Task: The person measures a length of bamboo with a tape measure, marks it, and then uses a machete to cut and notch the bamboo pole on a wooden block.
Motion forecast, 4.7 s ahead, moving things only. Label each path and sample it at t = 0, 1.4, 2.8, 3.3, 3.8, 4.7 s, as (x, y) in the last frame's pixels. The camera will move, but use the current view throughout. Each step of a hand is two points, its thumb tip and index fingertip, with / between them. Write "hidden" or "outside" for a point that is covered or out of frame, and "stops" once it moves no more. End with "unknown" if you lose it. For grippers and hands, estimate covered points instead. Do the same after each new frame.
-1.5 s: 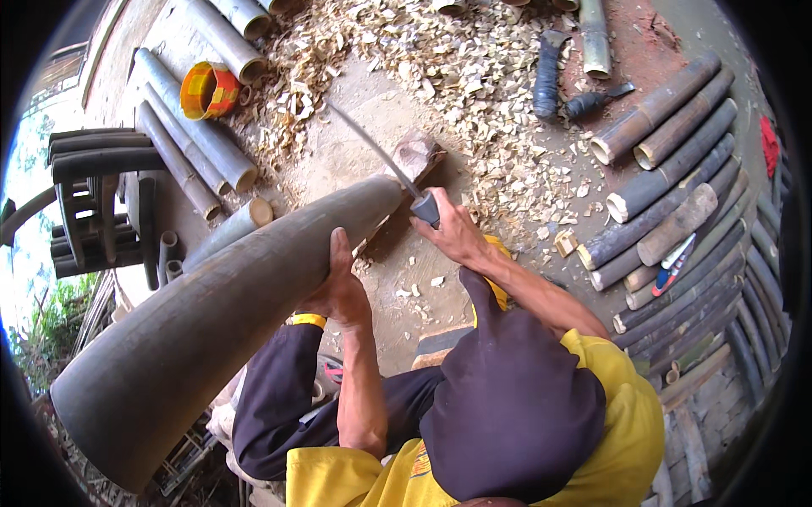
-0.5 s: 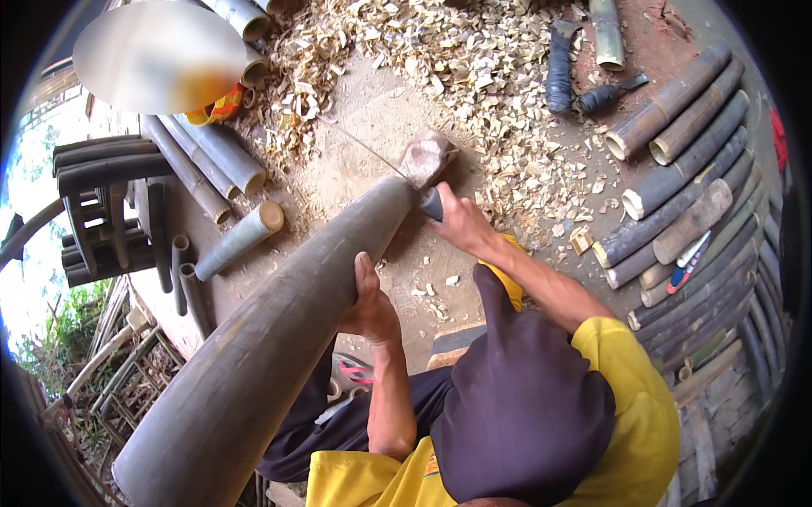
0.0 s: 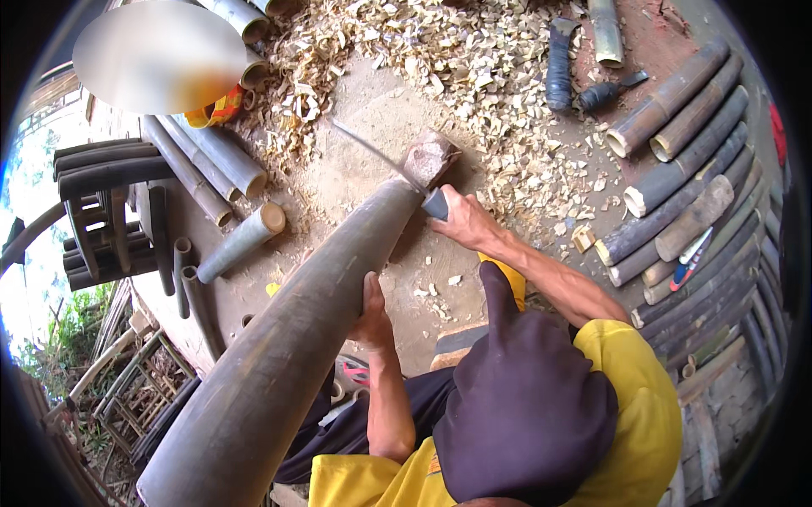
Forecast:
dark gray-green bamboo tube: (304, 323) (320, 322) (256, 272) (239, 280) stops
machete: (391, 166) (396, 169) (659, 36) (646, 41) stops
left hand: (364, 270)/(316, 275) (375, 269)/(358, 265) (246, 262)/(249, 280) (226, 194)/(222, 195) (230, 151)/(236, 152) (311, 107)/(288, 124)
right hand: (430, 223)/(440, 200) (432, 230)/(444, 214) (647, 54)/(661, 45) (464, 144)/(453, 126) (287, 279)/(293, 257) (266, 18)/(246, 16)

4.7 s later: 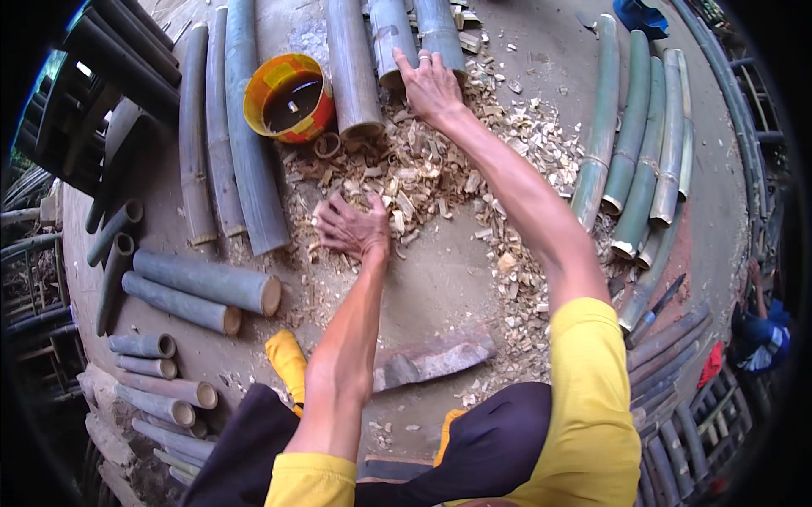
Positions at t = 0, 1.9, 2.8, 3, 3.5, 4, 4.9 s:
machete: (657, 308) (657, 308) (677, 308) (682, 308) (423, 350) (428, 360) (419, 340)
blue-gray bamboo tube with brown spots: (391, 32) (315, 343) (298, 386) (303, 375) (314, 391) (326, 393) (327, 400)
notched wooden block: (425, 361) (412, 330) (425, 380) stops
left hand: (370, 197)/(336, 195) (269, 369)/(272, 333) (402, 387)/(405, 356) (405, 382)/(408, 352) (384, 391)/(390, 359) (387, 395)/(394, 362) (394, 399)/(397, 366)
right hand: (417, 74)/(403, 50) (399, 397)/(436, 366) (661, 309)/(677, 300) (659, 329)/(679, 324) (454, 412)/(465, 397) (444, 403)/(459, 394) (446, 396)/(456, 383)

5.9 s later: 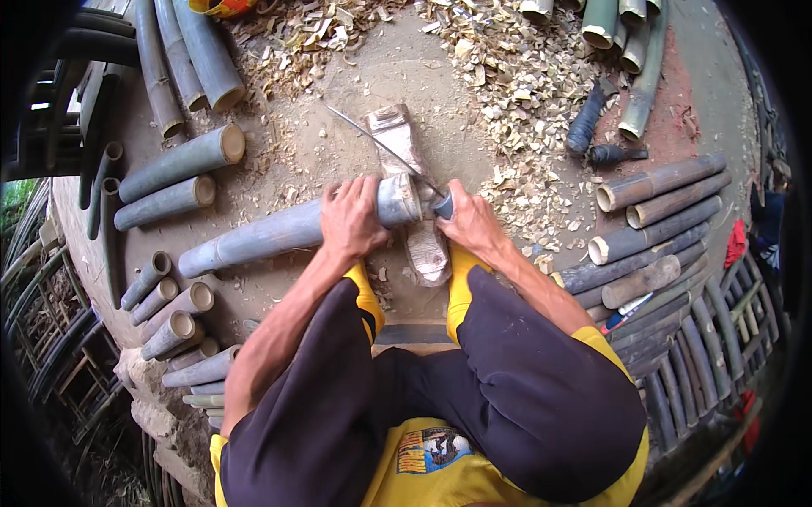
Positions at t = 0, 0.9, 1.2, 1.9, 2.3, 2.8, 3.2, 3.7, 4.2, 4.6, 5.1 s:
machete: (395, 156) (396, 158) (388, 157) (396, 167) (418, 188) (389, 144) (385, 136) (389, 158) (393, 143) (434, 189) (391, 152)
left hand: (392, 231)/(381, 182) (394, 215)/(378, 177) (401, 212)/(373, 176) (387, 236)/(378, 185) (387, 229)/(380, 181) (383, 227)/(378, 181) (389, 230)/(379, 184) (398, 224)/(378, 179) (382, 218)/(375, 182) (395, 240)/(388, 187) (384, 224)/(375, 183)

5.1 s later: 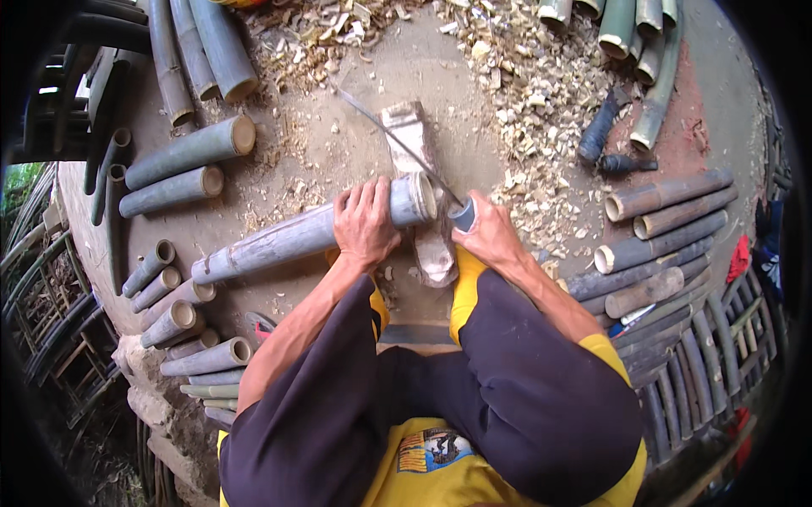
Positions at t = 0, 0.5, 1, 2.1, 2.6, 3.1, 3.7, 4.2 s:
machete: (407, 151) (447, 203) (414, 158) (410, 139) (399, 128) (420, 148) (416, 162) (421, 154)
blue-gray bamboo tube with brown spots: (312, 229) (313, 231) (319, 233) (317, 234) (322, 235) (324, 236) (324, 240) (329, 235)
left hand: (395, 223)/(388, 181) (398, 217)/(386, 180) (398, 228)/(390, 181) (402, 220)/(387, 176) (396, 239)/(388, 188) (401, 232)/(389, 186) (404, 232)/(383, 185) (388, 242)/(381, 187)
right hand: (457, 225)/(463, 210) (451, 227)/(460, 213) (465, 230)/(469, 216) (456, 224)/(463, 210) (451, 226)/(469, 199) (465, 219)/(474, 200) (456, 221)/(466, 204) (470, 224)/(480, 208)

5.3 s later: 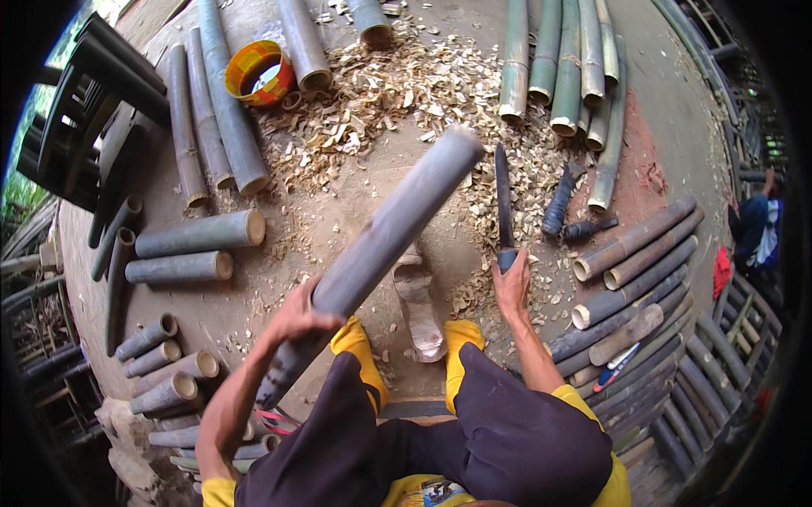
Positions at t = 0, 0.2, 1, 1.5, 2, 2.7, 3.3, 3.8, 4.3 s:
machete: (504, 213) (496, 211) (508, 200) (508, 204) (506, 205) (498, 227) (497, 216) (597, 203) (357, 312)
blue-gray bamboo tube with brown spots: (365, 260) (374, 235) (231, 253) (214, 301) (181, 294) stops
gray-green bamboo tube: (369, 18) (369, 18) (369, 18) (369, 18) (369, 18) (370, 12) (353, 115) (233, 273) (311, 375)
left hand: (336, 324)/(327, 278) (349, 307)/(353, 279) (276, 278)/(260, 270) (231, 292)/(229, 310) (252, 187)/(238, 174) (401, 30)/(381, 16) (365, 137)/(370, 144) (204, 255)/(273, 253) (300, 355)/(366, 337)
right hand: (495, 262)/(513, 255) (489, 259)/(508, 248) (502, 254)/(520, 240) (501, 256)/(520, 242) (501, 260)/(521, 246) (493, 278)/(513, 269) (489, 265)/(509, 256) (565, 234)/(582, 216) (424, 395)/(439, 370)

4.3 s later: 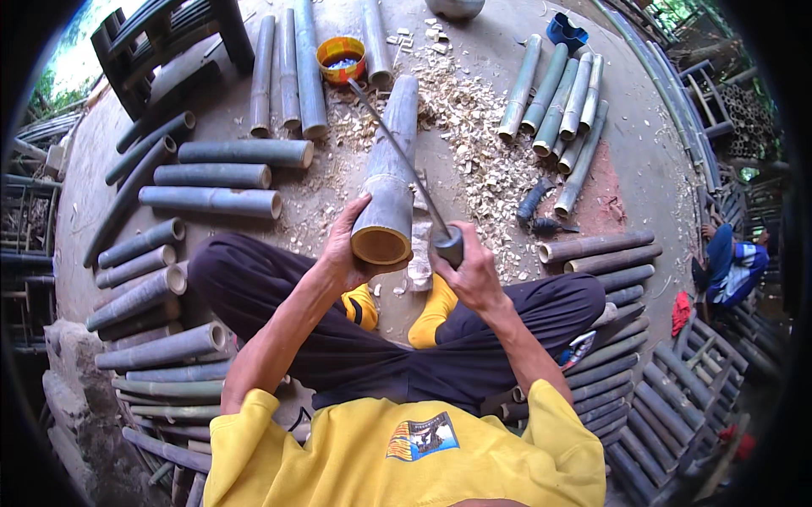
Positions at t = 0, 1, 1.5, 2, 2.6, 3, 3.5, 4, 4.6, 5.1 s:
machete: (409, 171) (370, 177) (418, 159) (484, 162) (485, 194) (499, 204) (492, 195) (479, 171) (501, 188) (501, 188)
gray-green bamboo tube: (392, 165) (377, 172) (368, 172) (343, 133) (384, 153) (371, 197) (392, 210) (362, 207) (363, 215) (407, 220)
left hand: (359, 194)/(396, 213) (339, 196)/(384, 212) (330, 200)/(371, 213) (261, 208)/(252, 169) (367, 208)/(351, 177) (307, 242)/(323, 213) (368, 251)/(376, 212) (361, 251)/(361, 217) (369, 236)/(374, 206) (374, 230)/(373, 198)
right hand: (432, 253)/(448, 225) (418, 235)/(438, 213) (430, 223)/(444, 214) (453, 228)/(468, 224) (460, 258)/(471, 258) (471, 263)/(482, 263) (466, 254)/(479, 253) (475, 223)/(489, 216) (568, 222)/(574, 211) (503, 370)/(513, 359)

